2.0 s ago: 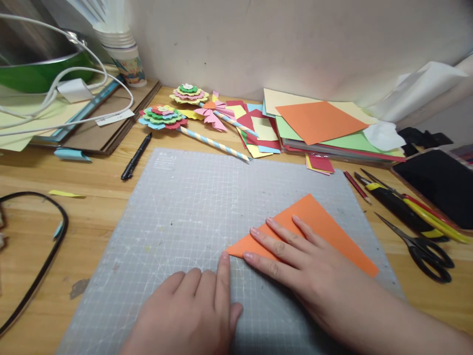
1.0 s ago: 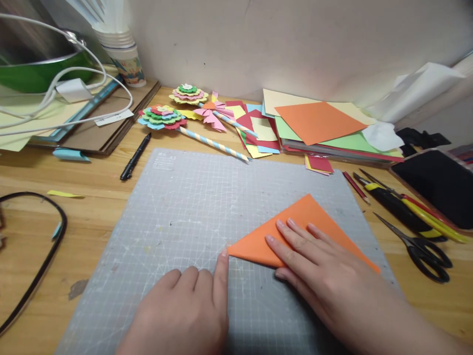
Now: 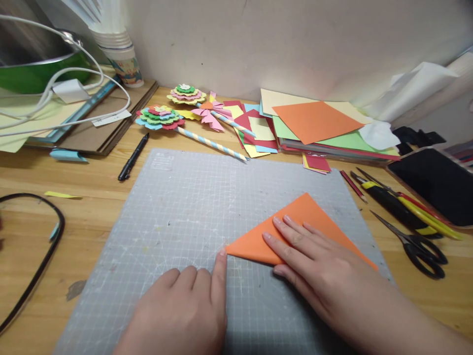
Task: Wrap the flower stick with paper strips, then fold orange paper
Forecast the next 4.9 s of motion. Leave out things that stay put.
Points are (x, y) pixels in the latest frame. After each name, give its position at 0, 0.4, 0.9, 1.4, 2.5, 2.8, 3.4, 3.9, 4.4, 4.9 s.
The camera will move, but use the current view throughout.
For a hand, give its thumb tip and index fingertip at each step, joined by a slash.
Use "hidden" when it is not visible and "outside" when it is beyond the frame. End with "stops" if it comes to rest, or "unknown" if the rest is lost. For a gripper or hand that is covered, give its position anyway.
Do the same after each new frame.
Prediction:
folded orange paper: (302, 234) (303, 234) (302, 234) (303, 234) (304, 235) (308, 236) (310, 236) (310, 241) (305, 241) (304, 242)
left hand: (196, 297)/(223, 263) (196, 293)/(222, 261) (208, 289)/(232, 255) (210, 287)/(230, 256) (226, 267)/(219, 280) (238, 232)/(249, 224) (262, 226)/(276, 215) (262, 226)/(273, 208) (262, 226)/(274, 209) (247, 224)/(280, 228)
right hand: (282, 264)/(265, 238) (281, 262)/(266, 237) (275, 273)/(266, 237) (280, 264)/(266, 237) (276, 264)/(265, 236) (273, 267)/(264, 236) (275, 265)/(265, 233) (243, 287)/(246, 260) (315, 301)/(300, 271) (372, 308)/(345, 288)

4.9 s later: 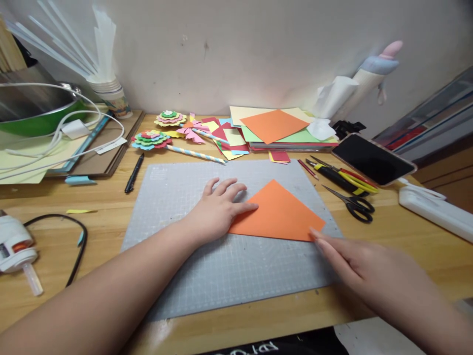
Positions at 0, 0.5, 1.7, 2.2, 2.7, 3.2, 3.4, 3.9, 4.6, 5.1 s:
folded orange paper: (273, 214) (273, 213) (272, 211) (265, 201) (249, 199) (289, 179) (259, 215) (254, 260) (250, 272) (276, 226)
left hand: (232, 209)/(256, 208) (240, 209)/(256, 207) (249, 222)/(247, 210) (239, 221)/(240, 230) (216, 216)/(227, 222) (198, 199)/(195, 207) (210, 210)/(208, 218) (216, 227)/(221, 232) (220, 242)/(223, 251) (206, 230)/(206, 237)
right hand: (318, 245)/(308, 242) (249, 251)/(243, 245) (273, 234)/(258, 222) (256, 227)/(252, 230) (283, 209)/(281, 213) (316, 160)/(311, 164) (292, 170)/(291, 167) (259, 219)/(259, 228) (256, 224)/(260, 235) (290, 186)/(296, 195)

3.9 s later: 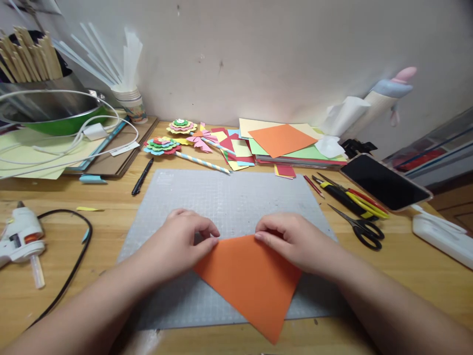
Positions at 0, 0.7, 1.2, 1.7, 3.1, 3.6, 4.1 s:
folded orange paper: (251, 277) (245, 290) (276, 244) (269, 171) (237, 261) (237, 263) (234, 224)
left hand: (216, 238)/(220, 243) (218, 254)/(220, 264) (205, 240)/(204, 247) (216, 220)/(207, 196) (206, 268)/(209, 272) (196, 277)/(210, 268) unknown
right hand: (259, 235)/(259, 244) (255, 239)/(259, 252) (293, 204)/(299, 213) (322, 178)/(322, 178) (266, 245)/(259, 244) (266, 244)/(265, 243) (268, 229)/(270, 235)

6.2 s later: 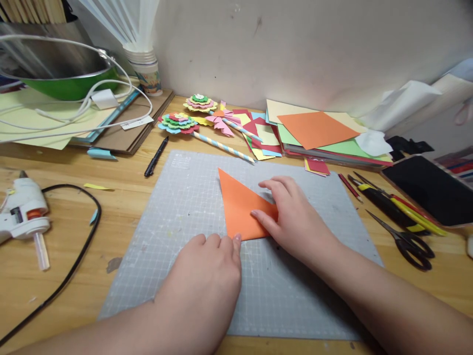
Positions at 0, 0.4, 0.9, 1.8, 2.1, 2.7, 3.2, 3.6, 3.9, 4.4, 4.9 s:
left hand: (223, 272)/(236, 243) (222, 271)/(234, 253) (217, 261)/(233, 244) (219, 261)/(230, 253) (222, 258)/(230, 254) (246, 250)/(250, 236) (251, 258)/(257, 234) (247, 264)/(257, 235) (248, 261)/(256, 237) (227, 229)/(230, 234) (216, 216)/(225, 213)
right hand: (258, 208)/(261, 190) (250, 267)/(239, 239) (304, 253)/(292, 237) (259, 264)/(245, 227) (244, 248)/(240, 209) (256, 233)/(256, 198) (267, 280)/(260, 227) (247, 212)/(235, 194) (232, 193)/(219, 182) (226, 194)/(221, 171) (227, 225)/(224, 195)

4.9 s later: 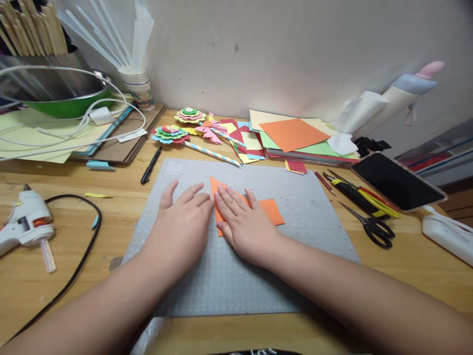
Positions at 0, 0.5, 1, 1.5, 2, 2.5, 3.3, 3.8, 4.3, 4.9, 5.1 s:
folded orange paper: (239, 212) (238, 212) (238, 211) (240, 212) (241, 211) (246, 218) (261, 231) (246, 257) (247, 262) (260, 246) (268, 238)
left hand: (206, 213)/(215, 212) (213, 216)/(220, 215) (221, 221)/(217, 214) (221, 221)/(227, 217) (239, 230)/(239, 224) (245, 234)/(251, 239) (217, 218)/(216, 229) (246, 226)/(236, 235) (243, 225)/(237, 233) (235, 232)/(232, 237) (234, 230)/(231, 235)
right hand: (217, 222)/(214, 196) (222, 242)/(217, 205) (254, 237)/(246, 234) (295, 228)/(289, 234) (267, 224)/(256, 223) (262, 241)/(257, 245) (335, 191)/(317, 205) (262, 227)/(254, 232) (262, 231)/(253, 233) (277, 210)/(272, 216) (286, 203)/(280, 206)

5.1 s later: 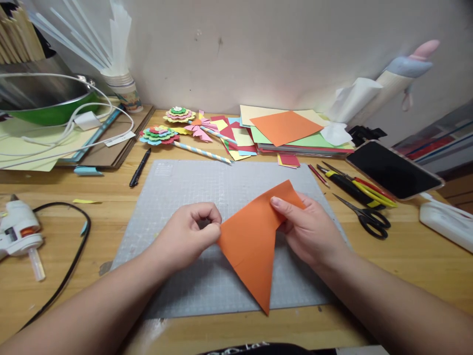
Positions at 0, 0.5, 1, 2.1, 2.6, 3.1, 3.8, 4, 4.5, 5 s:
folded orange paper: (255, 237) (249, 221) (228, 226) (222, 260) (205, 226) (244, 211) (236, 200) (232, 194) (237, 224) (234, 228)
left hand: (220, 231)/(218, 236) (223, 206)/(220, 211) (214, 205)/(211, 197) (218, 213)/(221, 195) (189, 186)/(185, 167) (233, 221)/(223, 195) (217, 201)/(208, 220) (216, 200)/(215, 209) (204, 219)/(219, 211) (198, 247)/(212, 248)
right hand: (272, 200)/(267, 203) (278, 192)/(272, 191) (246, 298)/(225, 275) (261, 238)/(262, 238) (280, 222)/(281, 222) (248, 224)/(238, 225) (253, 227)/(244, 228) (253, 225)/(240, 220) (278, 223)/(255, 216) (283, 250)/(258, 238)

